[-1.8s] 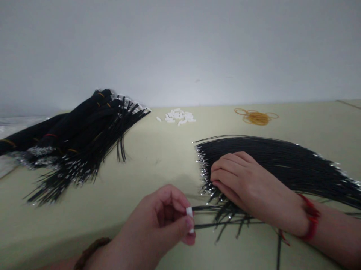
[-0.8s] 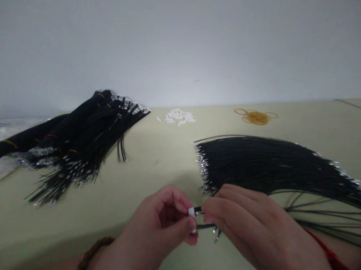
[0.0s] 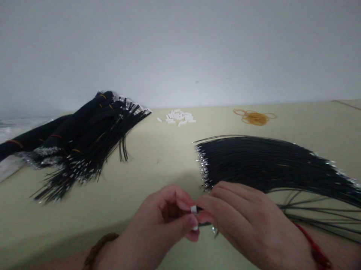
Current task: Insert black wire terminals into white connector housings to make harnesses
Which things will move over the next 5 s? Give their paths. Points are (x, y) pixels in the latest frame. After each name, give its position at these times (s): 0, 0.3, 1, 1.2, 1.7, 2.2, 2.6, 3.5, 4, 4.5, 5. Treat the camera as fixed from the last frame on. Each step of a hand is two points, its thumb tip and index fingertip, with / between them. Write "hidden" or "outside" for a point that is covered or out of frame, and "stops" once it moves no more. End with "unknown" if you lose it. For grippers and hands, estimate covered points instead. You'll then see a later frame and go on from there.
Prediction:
white connector housing: (194, 217) (189, 211) (189, 212) (189, 213) (192, 218) (190, 214) (190, 212) (189, 211) (191, 214) (191, 212) (187, 206)
small bunch of black wires: (293, 214) (205, 209) (284, 207) (283, 207) (242, 216) (244, 212) (241, 211) (213, 208) (279, 212) (244, 210) (210, 203)
left hand: (202, 219)/(189, 212) (198, 210)/(188, 205) (198, 208)/(186, 206) (199, 209)/(187, 207) (200, 214)/(189, 211) (199, 210)/(187, 207) (198, 208)/(186, 204) (195, 209)/(186, 205) (198, 215)/(191, 205) (197, 210)/(190, 205) (193, 202)/(188, 197)
right hand: (214, 219)/(204, 212) (218, 216)/(220, 214) (218, 228)/(212, 227) (216, 227)/(213, 229) (217, 182)/(215, 179) (217, 181)/(218, 182) (221, 179)/(219, 182) (227, 220)/(227, 235) (210, 227)/(210, 233) (220, 171)/(221, 175) (221, 216)/(220, 221)

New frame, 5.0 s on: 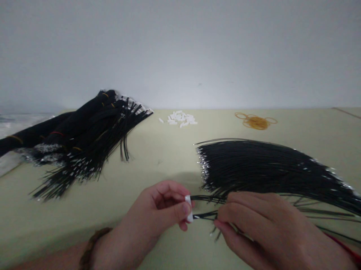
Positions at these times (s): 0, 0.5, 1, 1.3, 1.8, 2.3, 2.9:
white connector housing: (189, 208) (189, 208) (189, 209) (190, 212) (195, 213) hidden hidden
small bunch of black wires: (212, 206) (216, 207) (216, 206) (208, 211) (319, 232) hidden hidden
left hand: (195, 204)/(189, 199) (194, 204)/(190, 199) (193, 205)/(189, 201) (196, 207)/(190, 202) (203, 213)/(194, 208) unknown
right hand: (224, 219)/(222, 224) (229, 229)/(219, 231) (225, 224)/(220, 232) (222, 218)/(217, 224) (215, 230)/(210, 226) (339, 143)/(276, 161) unknown

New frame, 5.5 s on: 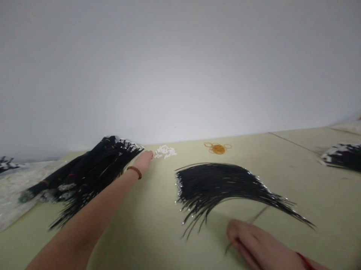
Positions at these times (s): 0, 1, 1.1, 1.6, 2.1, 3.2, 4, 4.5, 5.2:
small bunch of black wires: hidden (181, 212) (181, 215) (183, 214) (182, 216) (181, 208) (180, 212) (188, 208) (180, 209)
left hand: (162, 156)/(161, 154) (177, 215)/(176, 213) (178, 215)/(177, 214) (178, 216)/(178, 212) (181, 219)/(180, 217) (178, 212)/(174, 211) (180, 217)/(174, 218) stops
right hand: (233, 232)/(231, 240) (187, 211)/(186, 216) (188, 211)/(187, 217) (188, 211)/(187, 217) (188, 213)/(188, 221) (188, 207)/(187, 210) (185, 209)/(186, 217) (189, 192)/(189, 194) (185, 209)/(187, 214)

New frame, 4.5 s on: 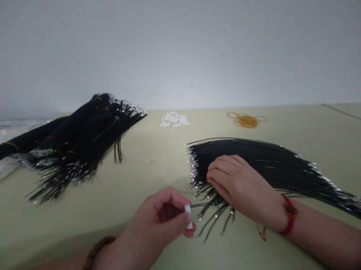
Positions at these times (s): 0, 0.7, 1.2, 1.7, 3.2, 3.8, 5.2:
white connector housing: (188, 217) (187, 213) (188, 216) (184, 208) (187, 214) stops
small bunch of black wires: (212, 204) (198, 204) (212, 204) (204, 195) (201, 204) (216, 206) (197, 203)
left hand: (197, 215)/(188, 210) (196, 212)/(188, 210) (195, 214)/(188, 211) (190, 204)/(186, 203) (194, 211)/(187, 209) (193, 208)/(187, 207) (194, 212)/(188, 211)
right hand: (210, 175)/(208, 177) (210, 209)/(208, 210) (209, 179)/(208, 180) (216, 185)/(213, 183) (208, 216)/(207, 222) (211, 178)/(211, 178) (204, 219)/(205, 223)

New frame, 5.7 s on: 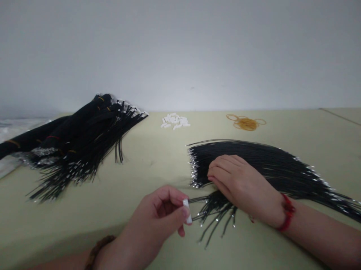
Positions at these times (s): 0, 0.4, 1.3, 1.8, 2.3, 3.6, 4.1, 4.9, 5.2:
white connector housing: (187, 211) (183, 207) (182, 208) (183, 210) (187, 210) (193, 230) (193, 223) (189, 214) (188, 213)
small bunch of black wires: (214, 205) (202, 204) (207, 207) (202, 209) (264, 204) (274, 233) (256, 230) (240, 218) (201, 212)
left hand: (194, 210)/(187, 207) (189, 203)/(187, 201) (187, 203)/(187, 202) (191, 206)/(186, 205) (192, 207)/(187, 206) (201, 246)/(194, 224) (203, 239)/(192, 217) (198, 213)/(188, 208) (197, 215)/(188, 208)
right hand: (210, 174)/(210, 176) (219, 206)/(215, 210) (222, 213)/(218, 218) (219, 216)/(216, 217) (205, 215)/(203, 220) unknown

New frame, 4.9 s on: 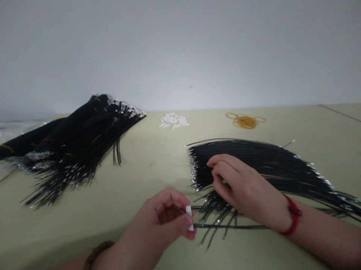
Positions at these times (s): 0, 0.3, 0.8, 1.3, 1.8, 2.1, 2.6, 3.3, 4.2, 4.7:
small bunch of black wires: (243, 221) (202, 216) (286, 214) (285, 215) (245, 228) (239, 225) (291, 216) (218, 220) (297, 216) (297, 217)
left hand: (199, 217)/(188, 212) (198, 219)/(188, 212) (198, 217)/(188, 212) (198, 217)/(188, 212) (198, 219)/(189, 214) (196, 218)/(187, 213) (198, 222)/(189, 216) (198, 220)/(188, 215) (196, 214)/(188, 209) (195, 211)/(187, 209)
right hand: (218, 177)/(216, 177) (215, 204)/(213, 207) (208, 213)/(213, 214) (208, 221)/(214, 220) (208, 180)/(206, 180) (212, 186)/(209, 186) (208, 215)/(211, 216) (207, 193)/(203, 193) (213, 214)/(216, 219) (219, 232)/(213, 227)

